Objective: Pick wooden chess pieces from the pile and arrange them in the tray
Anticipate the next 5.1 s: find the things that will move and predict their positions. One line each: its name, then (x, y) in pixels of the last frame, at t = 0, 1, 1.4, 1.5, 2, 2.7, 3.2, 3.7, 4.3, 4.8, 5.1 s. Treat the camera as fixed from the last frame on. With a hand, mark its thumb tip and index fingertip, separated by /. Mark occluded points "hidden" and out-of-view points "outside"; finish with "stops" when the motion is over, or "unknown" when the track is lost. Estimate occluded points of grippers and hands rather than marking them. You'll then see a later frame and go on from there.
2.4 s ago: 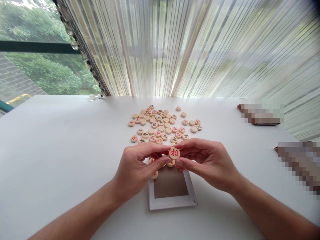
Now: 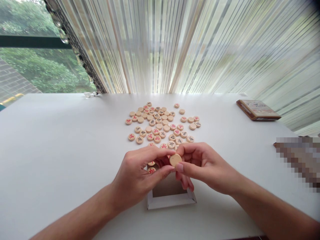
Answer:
wooden chess piece with red 相: (175, 160) (172, 156) (174, 161) (175, 160) (156, 174) (152, 173) stops
left hand: (173, 167)/(176, 156) (169, 159)/(172, 157) (164, 159)/(172, 159) (159, 153)/(166, 148) (148, 137)/(150, 132) (150, 137)/(152, 133) (150, 138)/(152, 132) (148, 137)/(153, 134) (152, 135)/(154, 134) (149, 135)/(153, 133) (149, 136)/(153, 134)
right hand: (171, 175)/(178, 170) (170, 166)/(164, 156) (171, 170)/(167, 160) (171, 168)/(168, 158) (157, 178)/(155, 175) (154, 176)/(151, 175) (153, 177)/(153, 177) (171, 157)/(170, 162) (173, 151)/(175, 161) (174, 149)/(178, 158) (175, 148)/(177, 157)

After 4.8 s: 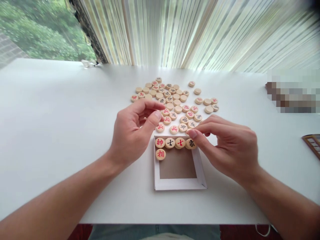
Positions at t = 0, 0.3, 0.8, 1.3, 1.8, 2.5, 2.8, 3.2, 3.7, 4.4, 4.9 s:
left hand: (160, 112)/(165, 110) (160, 113)/(164, 111) (161, 112)/(165, 111) (158, 111)/(161, 110) (146, 104)/(148, 103) (146, 106)/(149, 105) (147, 108)/(151, 107) (146, 107)/(149, 106) (138, 99)/(140, 98) (139, 101)/(141, 100) (140, 103)/(143, 102)
right hand: (190, 131)/(193, 141) (190, 130)/(192, 140) (193, 126)/(195, 137) (197, 120)/(200, 132) (211, 103)/(209, 112) (203, 101)/(200, 96) (197, 101)/(192, 100) (197, 102)/(194, 99) (206, 100)/(201, 99) (206, 100)/(201, 101) (205, 101)/(199, 102)

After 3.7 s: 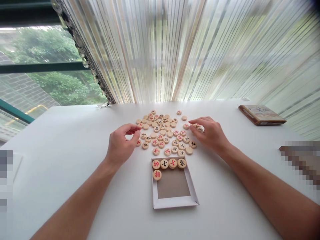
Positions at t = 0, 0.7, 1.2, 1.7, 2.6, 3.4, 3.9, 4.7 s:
wooden chess piece with black 馬: hidden hidden hidden hidden (158, 120) (167, 129) (170, 155) (173, 158)
left hand: (139, 131)/(141, 130) (140, 133)/(141, 131) (141, 134)/(143, 132) (142, 134)/(144, 133) (146, 138)/(150, 139) (152, 140)/(154, 139) (170, 156)/(172, 153) (173, 160)/(175, 156)
right hand: (191, 126)/(188, 125) (191, 127)/(188, 127) (191, 127)/(187, 128) (191, 127)/(187, 128) (154, 120)/(159, 122) (163, 132)/(166, 130) (171, 163)/(172, 153) (172, 163)/(174, 155)

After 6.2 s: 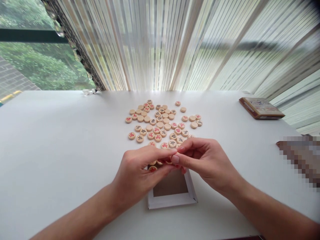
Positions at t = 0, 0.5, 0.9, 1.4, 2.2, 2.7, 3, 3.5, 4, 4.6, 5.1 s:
wooden chess piece with black 馬: (174, 157) (173, 154) (177, 156) (173, 158) (173, 151) (173, 152) (172, 152) (170, 148) (172, 153) (176, 158) (173, 156)
left hand: (174, 164)/(179, 155) (172, 159)/(177, 146) (172, 162)/(181, 152) (176, 164)/(182, 156) (170, 157)/(173, 143) (172, 159)/(174, 146) (172, 158)/(174, 147) (168, 156)/(170, 148) (166, 157)/(172, 149) (172, 162)/(177, 157) (173, 163)/(174, 152)
right hand: (170, 168)/(174, 158) (172, 165)/(172, 151) (173, 174)/(178, 155) (172, 166)/(175, 159) (173, 163)/(172, 146) (173, 169)/(172, 149) (172, 164)/(172, 148) (173, 159)/(170, 146) (172, 168)/(170, 149) (171, 175)/(174, 157) (173, 166)/(171, 153)

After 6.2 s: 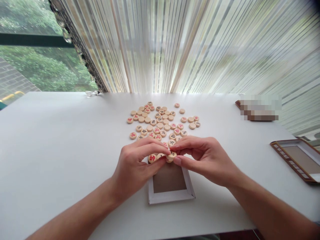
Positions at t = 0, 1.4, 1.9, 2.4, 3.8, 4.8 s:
wooden chess piece with black 馬: (172, 155) (163, 173) (161, 170) stops
left hand: (166, 155)/(171, 157) (149, 140)/(158, 139) (149, 140)/(158, 139) (149, 140)/(158, 139) (150, 142)/(160, 143) (151, 142)/(160, 144)
right hand: (172, 163)/(169, 154) (165, 175)/(164, 180) (163, 172)/(163, 175) (163, 172)/(162, 174) (184, 133)/(185, 130) (183, 133)/(187, 129)

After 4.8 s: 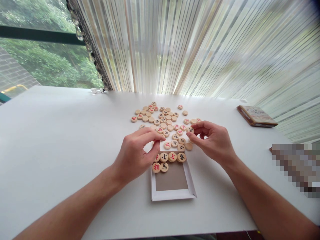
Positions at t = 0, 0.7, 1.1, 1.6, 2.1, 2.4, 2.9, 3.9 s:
wooden chess piece with black 馬: (190, 131) (182, 141) (178, 152) (177, 150) (180, 151) (180, 152) (179, 151) (180, 148)
left hand: (157, 141)/(165, 142) (165, 145)/(170, 143) (175, 153)/(176, 153) (174, 151)/(177, 152) (174, 153)/(180, 151) (177, 154)/(181, 150) (178, 153)/(179, 149) (178, 153)/(181, 142)
right hand: (187, 133)/(190, 130) (181, 147)/(178, 137) (177, 161)/(177, 149) (175, 161)/(176, 149) (179, 161)/(178, 148) (179, 160)/(177, 148) (179, 160)/(177, 147) (182, 151)/(176, 142)

